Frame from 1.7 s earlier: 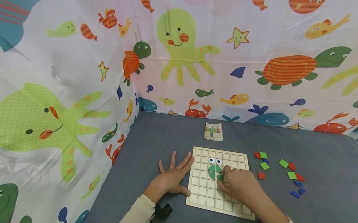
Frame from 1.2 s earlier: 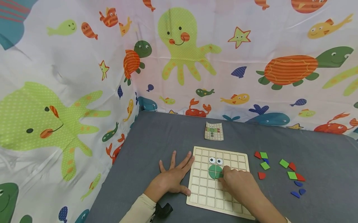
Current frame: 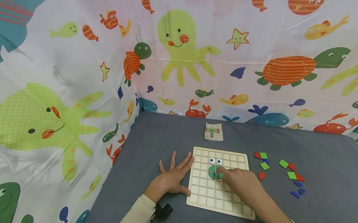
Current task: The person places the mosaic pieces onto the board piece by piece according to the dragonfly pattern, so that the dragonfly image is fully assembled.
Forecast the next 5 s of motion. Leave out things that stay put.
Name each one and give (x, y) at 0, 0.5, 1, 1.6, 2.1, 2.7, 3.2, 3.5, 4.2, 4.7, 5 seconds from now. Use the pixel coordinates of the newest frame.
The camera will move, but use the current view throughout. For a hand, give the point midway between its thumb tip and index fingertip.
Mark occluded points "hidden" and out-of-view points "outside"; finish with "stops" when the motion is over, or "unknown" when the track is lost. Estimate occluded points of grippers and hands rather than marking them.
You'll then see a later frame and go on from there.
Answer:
right hand: (221, 177) (224, 176) (222, 177) (219, 177) (219, 179) (219, 177) (220, 176) (221, 176) (252, 167) (268, 163) (267, 158)

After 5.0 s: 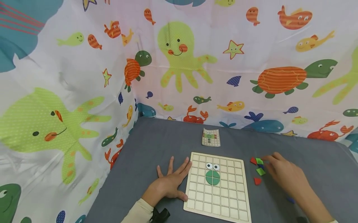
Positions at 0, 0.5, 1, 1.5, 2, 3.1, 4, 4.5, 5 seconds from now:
light green square tile: (260, 161) (259, 161) (259, 159) (248, 157) (222, 162) (202, 170) stops
right hand: (263, 163) (259, 162) (261, 162) (250, 159) (224, 164) (204, 171) (203, 171) (217, 170) (244, 164)

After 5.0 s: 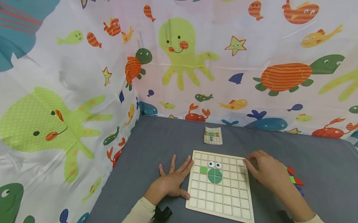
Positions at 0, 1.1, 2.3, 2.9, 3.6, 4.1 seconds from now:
red quarter-circle tile: hidden (255, 158) (204, 165) (197, 170) stops
right hand: (246, 163) (255, 161) (206, 166) (198, 170) stops

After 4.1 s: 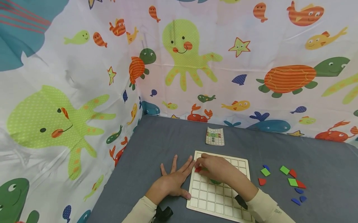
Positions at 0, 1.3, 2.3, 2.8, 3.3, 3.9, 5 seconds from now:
light green square tile: (265, 172) (265, 172) (265, 172) (265, 172) (265, 172) (258, 169) (211, 174)
right hand: (199, 171) (219, 171) (260, 173) (279, 178) (268, 176) (258, 170) (212, 176)

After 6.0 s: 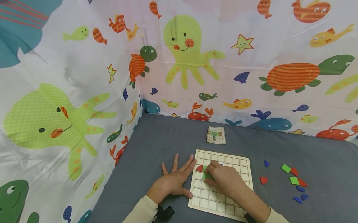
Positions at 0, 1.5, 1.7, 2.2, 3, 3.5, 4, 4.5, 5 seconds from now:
red quarter-circle tile: (263, 180) (263, 180) (263, 180) (263, 180) (261, 179) (263, 179) (238, 173) (204, 174) (198, 176)
right hand: (207, 178) (245, 175) (253, 177) (266, 180) (259, 180) (265, 181) (239, 174) (205, 174) (200, 175)

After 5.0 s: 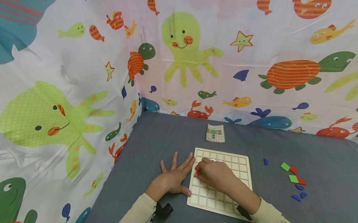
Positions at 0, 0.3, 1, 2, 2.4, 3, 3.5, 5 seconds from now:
light green square tile: (285, 167) (285, 167) (285, 167) (285, 167) (285, 167) (285, 167) (286, 167) (252, 167)
right hand: (199, 174) (199, 174) (198, 175) (224, 173) (250, 172) (281, 172) (287, 169) (252, 168)

